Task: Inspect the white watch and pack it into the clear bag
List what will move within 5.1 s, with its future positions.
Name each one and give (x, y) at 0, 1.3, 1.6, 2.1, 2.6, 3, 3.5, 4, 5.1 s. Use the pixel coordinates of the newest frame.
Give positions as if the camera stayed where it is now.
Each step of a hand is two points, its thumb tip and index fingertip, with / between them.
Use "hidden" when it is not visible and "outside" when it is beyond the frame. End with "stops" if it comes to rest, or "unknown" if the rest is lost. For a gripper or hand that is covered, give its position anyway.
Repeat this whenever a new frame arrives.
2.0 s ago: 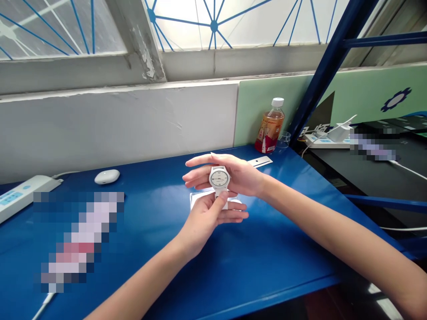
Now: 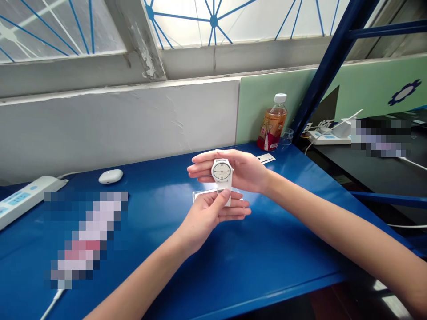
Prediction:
white wristwatch: (222, 172) (213, 168) (225, 185) (236, 186) (247, 187) (242, 189) (238, 193) (237, 194) (236, 190)
clear bag with white insert and round tag: (213, 198) (213, 198) (213, 198) (213, 198) (225, 197) stops
left hand: (233, 188)/(243, 199) (217, 184)/(218, 178) (216, 194)/(220, 175) (225, 198)/(224, 170) (224, 210)/(220, 183) (224, 206)/(223, 185) (223, 208)/(224, 186) (225, 208)/(225, 188) (228, 210)/(225, 187)
right hand: (215, 153)/(195, 162) (219, 149)/(209, 158) (235, 180)/(228, 180) (240, 185)/(235, 179) (251, 182)/(246, 183) (239, 192)/(238, 189) (247, 196)/(241, 193) (242, 191)/(238, 187) (249, 191)/(233, 183)

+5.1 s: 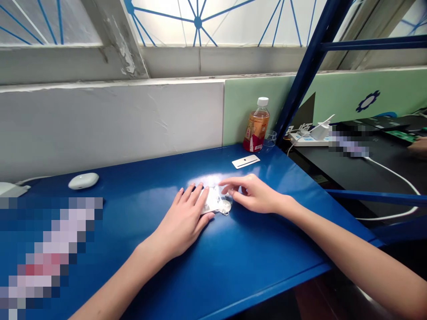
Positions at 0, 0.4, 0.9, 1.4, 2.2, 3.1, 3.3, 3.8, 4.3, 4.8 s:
clear bag with white insert and round tag: (211, 200) (211, 199) (211, 202) (210, 202) (211, 201) (215, 197) (217, 202) (221, 199) (221, 202) (221, 209)
left hand: (212, 213)/(210, 190) (212, 212)/(211, 190) (212, 213)/(211, 191) (213, 212)/(211, 190) (212, 212)/(210, 191) (212, 208)/(219, 184) (210, 205)/(224, 188) (209, 197)/(206, 196) (201, 197)/(203, 196) (200, 202)/(204, 205)
right hand: (233, 193)/(218, 185) (228, 196)/(218, 189) (222, 213)/(213, 197) (222, 208)/(212, 200) (219, 208)/(212, 200) (230, 192)/(215, 186) (229, 195)/(223, 187) (227, 182)/(224, 182) (225, 185)/(224, 183) (225, 192)/(223, 186)

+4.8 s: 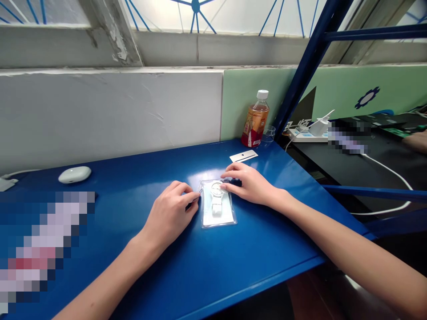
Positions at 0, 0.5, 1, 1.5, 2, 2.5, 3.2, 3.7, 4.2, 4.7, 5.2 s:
clear bag with white insert and round tag: (218, 204) (219, 205) (213, 202) (213, 202) (213, 203) (213, 203) (213, 206) (206, 201) stops
left hand: (196, 197)/(201, 200) (198, 198)/(199, 186) (211, 227)/(207, 181) (213, 226)/(209, 184) (215, 229)/(208, 179) (215, 232)/(208, 181) (216, 233)/(209, 182) (191, 205)/(190, 179) (203, 224)/(196, 188) stops
right hand: (222, 187)/(220, 181) (222, 218)/(211, 182) (225, 223)/(210, 181) (225, 224)/(211, 181) (228, 228)/(213, 177) (228, 229)/(211, 179) (229, 230)/(210, 181) (221, 201)/(231, 194) (229, 214)/(217, 182) stops

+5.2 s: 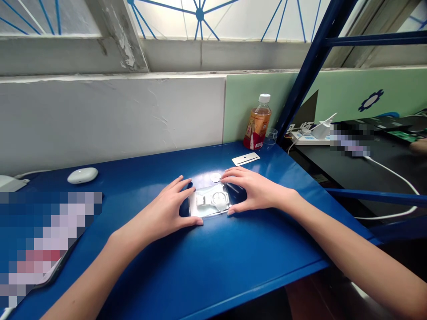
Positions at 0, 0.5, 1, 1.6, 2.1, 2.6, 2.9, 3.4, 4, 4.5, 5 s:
white wristwatch: (218, 199) (218, 199) (218, 199) (218, 199) (217, 198) (215, 187) hidden hidden hidden hidden hidden
clear bag with white insert and round tag: (210, 201) (210, 201) (210, 201) (210, 201) (211, 200) (211, 189) (211, 201) stops
left hand: (204, 223)/(195, 190) (210, 216)/(205, 185) (207, 218)/(202, 185) (204, 221)/(197, 186) (208, 218)/(209, 192) (203, 198)/(212, 185) (205, 196)/(206, 183) (212, 219)/(209, 186) (210, 217)/(207, 188) (218, 209)/(215, 183) (218, 210)/(216, 188)
right hand: (230, 217)/(219, 185) (230, 215)/(219, 186) (230, 218)/(221, 184) (233, 215)/(221, 180) (232, 211)/(222, 185) (229, 195)/(218, 192) (228, 188)/(224, 185) (224, 189)/(222, 187) (224, 211)/(216, 185) (221, 209)/(214, 182) (226, 199)/(220, 194)

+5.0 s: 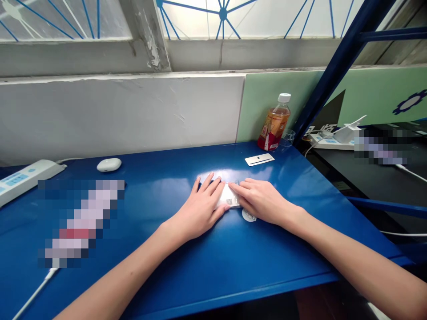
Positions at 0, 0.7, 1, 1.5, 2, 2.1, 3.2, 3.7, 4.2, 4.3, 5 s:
white wristwatch: hidden hidden hidden hidden hidden hidden (242, 187) (255, 166) (281, 153) (279, 154) (235, 147)
clear bag with white insert and round tag: (225, 196) (226, 196) (227, 195) (221, 193) (221, 191) (221, 190) (221, 189) (221, 183) (230, 198) (227, 193) (212, 194)
right hand: (238, 196)/(232, 191) (244, 194)/(234, 191) (247, 192)/(236, 191) (241, 192)/(233, 190) (235, 196)/(230, 188) (236, 196)/(232, 188) (244, 194)/(238, 189) (255, 167)/(249, 167) (285, 134)/(274, 149) (281, 135)/(272, 150) (232, 138)/(217, 150)

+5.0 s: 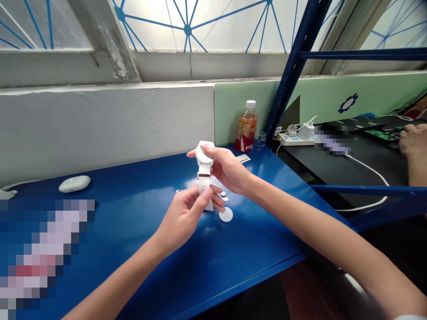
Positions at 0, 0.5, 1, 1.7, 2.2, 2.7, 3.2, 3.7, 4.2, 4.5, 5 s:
white wristwatch: (205, 155) (200, 164) (203, 166) (204, 165) (203, 166) (204, 170) (206, 166) (204, 164) (207, 171) (206, 165) (206, 166)
left hand: (213, 189)/(223, 197) (211, 188)/(222, 199) (213, 189)/(227, 201) (211, 191)/(223, 199) (212, 194)/(224, 200) (218, 193)/(222, 196) (218, 192)/(225, 200) (216, 195)/(225, 201) (213, 193)/(228, 206) (210, 187)/(227, 199) (213, 188)/(227, 202)
right hand: (202, 147)/(190, 159) (199, 158)/(180, 162) (196, 170)/(180, 170) (204, 155)/(180, 168) (207, 154)/(180, 163) (204, 155)/(202, 162) (197, 164)/(185, 163) (210, 149)/(183, 161) (206, 154)/(203, 169) (198, 163)/(184, 162) (196, 169)/(179, 169)

